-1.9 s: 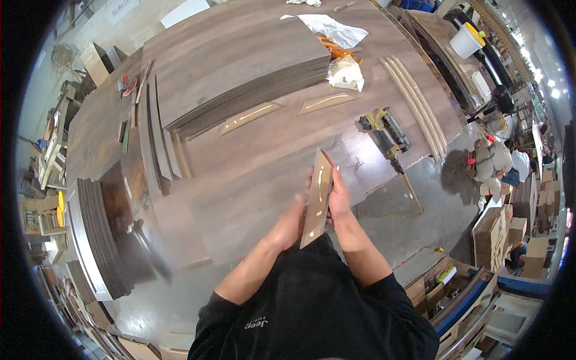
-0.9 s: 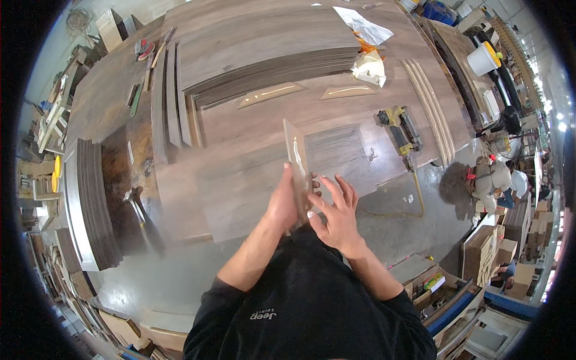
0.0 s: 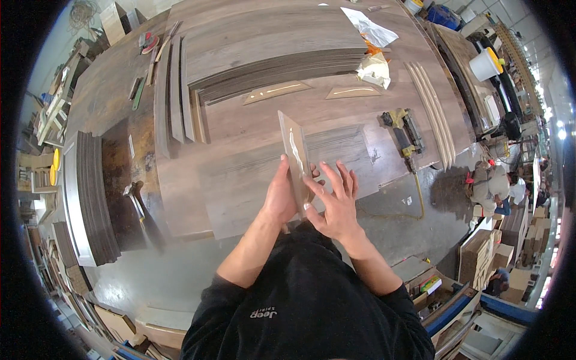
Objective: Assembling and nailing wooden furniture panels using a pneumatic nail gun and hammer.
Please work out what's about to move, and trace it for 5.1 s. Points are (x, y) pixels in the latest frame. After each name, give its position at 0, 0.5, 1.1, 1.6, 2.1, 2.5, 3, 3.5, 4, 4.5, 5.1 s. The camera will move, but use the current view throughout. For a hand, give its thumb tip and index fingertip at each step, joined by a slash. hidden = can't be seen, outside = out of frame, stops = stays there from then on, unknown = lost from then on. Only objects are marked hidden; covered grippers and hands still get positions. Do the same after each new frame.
short mitered wooden strip: (296, 162) (282, 159) (282, 163) (298, 183) (280, 175) (281, 180) (326, 172) (370, 182) (358, 144) (354, 154) (366, 154)
left hand: (281, 154)/(312, 161) (266, 152)/(296, 153) (267, 157)/(297, 159) (285, 171)/(307, 174) (268, 163)/(290, 166) (265, 165)/(282, 167) (309, 157)/(324, 169) (357, 175)/(366, 191) (338, 143)/(335, 128) (337, 147)/(335, 130) (334, 146)/(331, 128)
right hand: (308, 203)/(307, 181) (309, 216)/(305, 192) (297, 225)/(296, 205) (308, 191)/(306, 162) (377, 183)/(381, 169) (404, 179)/(388, 171) (398, 188)/(380, 181) (373, 174)/(369, 163) (351, 155)/(363, 141) (349, 152)/(359, 142) (365, 141)/(371, 133)

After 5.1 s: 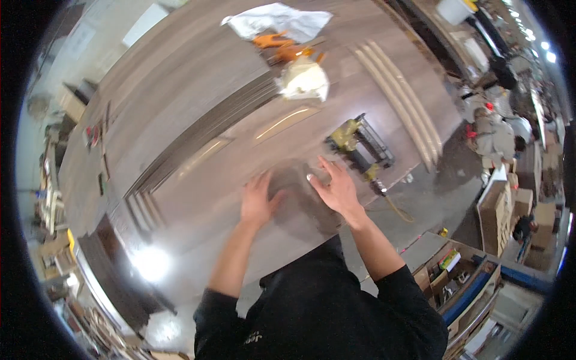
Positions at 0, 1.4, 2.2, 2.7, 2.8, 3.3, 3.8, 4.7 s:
long mitered wooden strip: (399, 103) (362, 117) (286, 245) (280, 233) (280, 232) (282, 231) (281, 230) (258, 247)
left hand: (281, 190)/(271, 172) (331, 206)/(313, 175) (249, 293)/(241, 278) (248, 279)/(243, 265) (248, 278)/(243, 264) (248, 280)/(246, 269) (249, 279)/(247, 268) (259, 284)/(246, 273)
right hand: (312, 177)/(320, 162) (360, 233)/(351, 223) (325, 234)/(324, 233) (328, 225)/(329, 229) (329, 225)/(329, 229) (328, 225)/(334, 229) (330, 232)/(338, 225) (289, 132)/(272, 114)

